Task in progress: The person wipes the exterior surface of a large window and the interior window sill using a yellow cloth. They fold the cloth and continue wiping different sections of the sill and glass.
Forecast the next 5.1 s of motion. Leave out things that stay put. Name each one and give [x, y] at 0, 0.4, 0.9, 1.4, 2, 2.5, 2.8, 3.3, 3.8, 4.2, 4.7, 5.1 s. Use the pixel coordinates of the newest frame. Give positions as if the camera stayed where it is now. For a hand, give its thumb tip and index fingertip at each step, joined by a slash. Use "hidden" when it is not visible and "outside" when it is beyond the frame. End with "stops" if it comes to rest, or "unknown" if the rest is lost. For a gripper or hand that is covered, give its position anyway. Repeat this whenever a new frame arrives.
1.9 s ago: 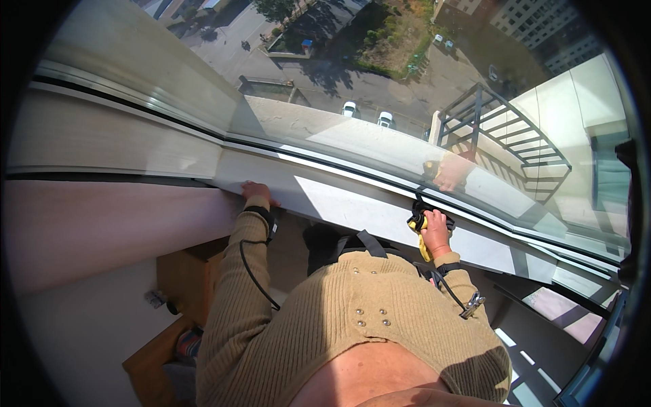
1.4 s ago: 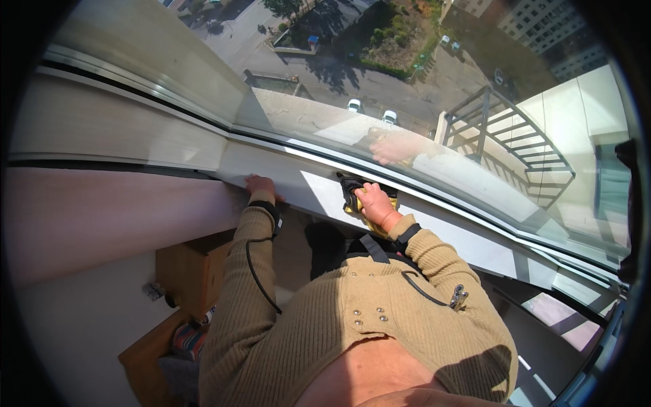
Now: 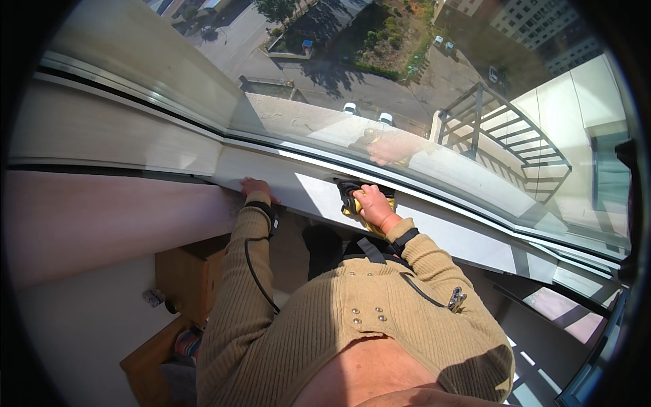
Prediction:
yellow and black cloth: [359, 202] [418, 222] [396, 212] [383, 210] [431, 227] [370, 208] [423, 226] [435, 233] [417, 223] [452, 240] [399, 219] [443, 238]
right hand: [365, 209]/[356, 195] [421, 225]/[418, 210] [399, 215]/[395, 201] [389, 215]/[381, 201] [432, 224]/[436, 213] [377, 211]/[369, 199] [429, 224]/[428, 211] [439, 226]/[447, 218] [422, 222]/[422, 210] [457, 232]/[467, 226] [403, 221]/[401, 208] [449, 231]/[458, 224]

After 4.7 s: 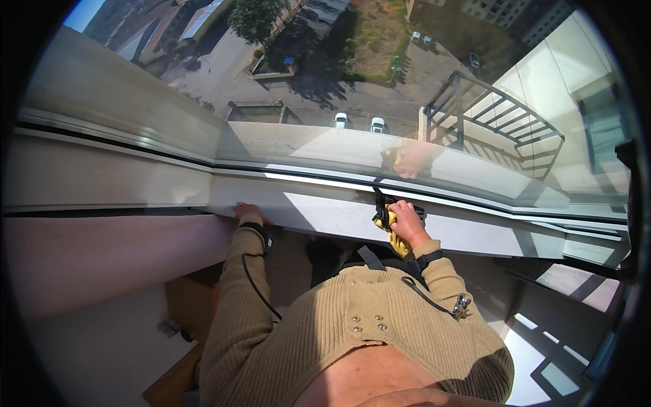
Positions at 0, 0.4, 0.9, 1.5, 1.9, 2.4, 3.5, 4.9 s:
yellow and black cloth: [393, 222] [441, 233] [413, 229] [443, 230] [424, 230] [367, 218] [426, 230] [438, 233]
right hand: [397, 223]/[392, 211] [447, 225]/[454, 217] [416, 222]/[423, 211] [449, 224]/[456, 216] [428, 226]/[433, 212] [366, 219]/[361, 206] [426, 226]/[430, 211] [440, 226]/[449, 215]

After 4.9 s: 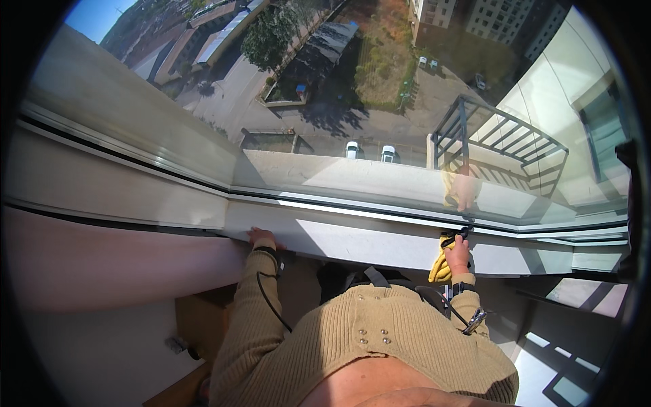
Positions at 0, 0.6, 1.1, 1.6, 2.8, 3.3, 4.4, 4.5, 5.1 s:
yellow and black cloth: [446, 256] [381, 247] [426, 258] [443, 258] [365, 242] [348, 243] [465, 253] [463, 253] [429, 252]
left hand: [285, 250]/[262, 230] [284, 250]/[261, 231] [283, 248]/[262, 234] [297, 245]/[270, 230] [304, 246]/[282, 231] [305, 246]/[281, 231] stops
right hand: [447, 250]/[456, 238] [381, 247]/[377, 234] [432, 252]/[436, 241] [448, 248]/[456, 239] [364, 241]/[362, 232] [347, 240]/[343, 229] [473, 245]/[484, 240] [473, 245]/[484, 241] [436, 242]/[447, 237]

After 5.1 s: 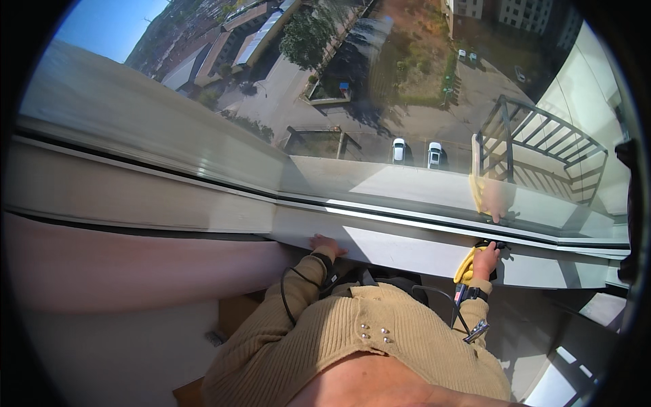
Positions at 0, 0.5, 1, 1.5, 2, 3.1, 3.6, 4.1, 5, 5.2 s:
yellow and black cloth: [471, 260] [439, 259] [439, 259] [502, 261] [500, 262] [421, 254] [447, 261] [510, 262] [444, 259] [420, 257]
left hand: [347, 252]/[323, 236] [347, 250]/[327, 238] [357, 249]/[335, 239] [359, 250]/[338, 242] [357, 249]/[335, 240] [365, 252]/[344, 237] [363, 252]/[335, 236] [363, 250]/[332, 236] [367, 252]/[335, 236] [367, 252]/[337, 236]
right hand: [479, 251]/[490, 246] [442, 248]/[451, 239] [444, 250]/[452, 240] [514, 253]/[523, 250] [513, 253]/[522, 250] [421, 251]/[420, 239] [449, 253]/[451, 242] [520, 253]/[526, 249] [448, 247]/[459, 237] [418, 251]/[420, 239]

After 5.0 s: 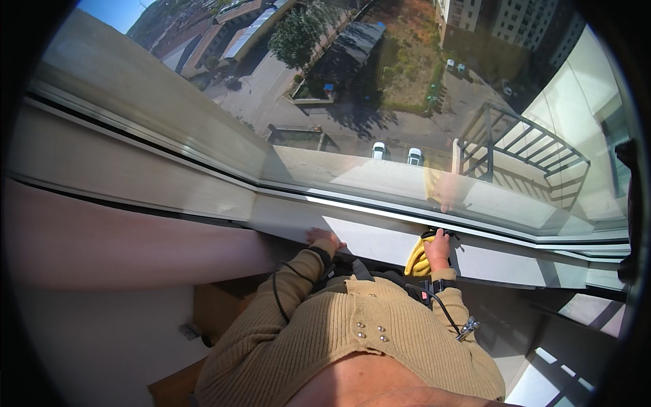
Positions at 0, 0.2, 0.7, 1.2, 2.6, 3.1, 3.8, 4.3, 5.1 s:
yellow and black cloth: [422, 254] [399, 251] [404, 249] [481, 263] [414, 251] [443, 259] [484, 259] [461, 258] [408, 253]
left hand: [345, 245]/[313, 228] [345, 245]/[316, 228] [344, 244]/[311, 228] [342, 246]/[310, 227] [342, 245]/[320, 236] [338, 243]/[314, 231] [339, 244]/[314, 230] [343, 244]/[323, 233] [343, 246]/[323, 239]
right hand: [426, 242]/[437, 233] [396, 245]/[399, 233] [406, 243]/[405, 234] [489, 254]/[494, 249] [413, 247]/[410, 238] [446, 251]/[448, 241] [495, 250]/[505, 250] [468, 247]/[478, 243] [407, 246]/[410, 233]

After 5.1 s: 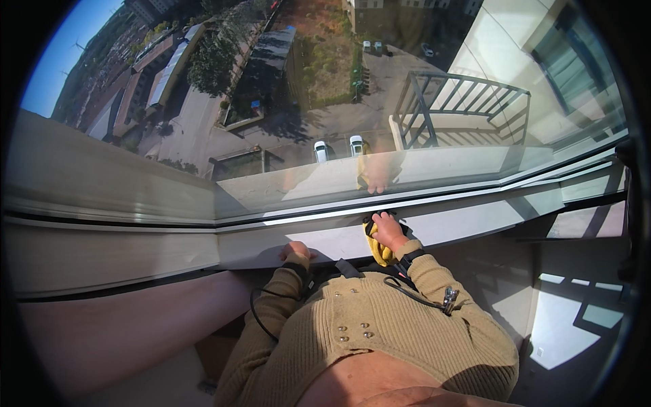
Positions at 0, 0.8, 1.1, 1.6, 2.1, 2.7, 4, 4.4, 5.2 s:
yellow and black cloth: [379, 240] [440, 224] [448, 220] [442, 222] [414, 230] [372, 238] [395, 230] [359, 239] [314, 242]
left hand: [316, 255]/[294, 255] [308, 253]/[291, 254] [309, 256]/[292, 253] [313, 256]/[294, 253] [317, 257]/[298, 251] [291, 248]/[278, 239] [273, 252]/[244, 235] [275, 252]/[246, 233] [283, 245]/[261, 231]
right hand: [376, 234]/[375, 221] [448, 212]/[453, 205] [456, 208]/[463, 202] [448, 211]/[456, 205] [416, 216]/[424, 209] [368, 227]/[374, 217] [402, 216]/[409, 209] [357, 225]/[369, 215] [338, 224]/[340, 222]

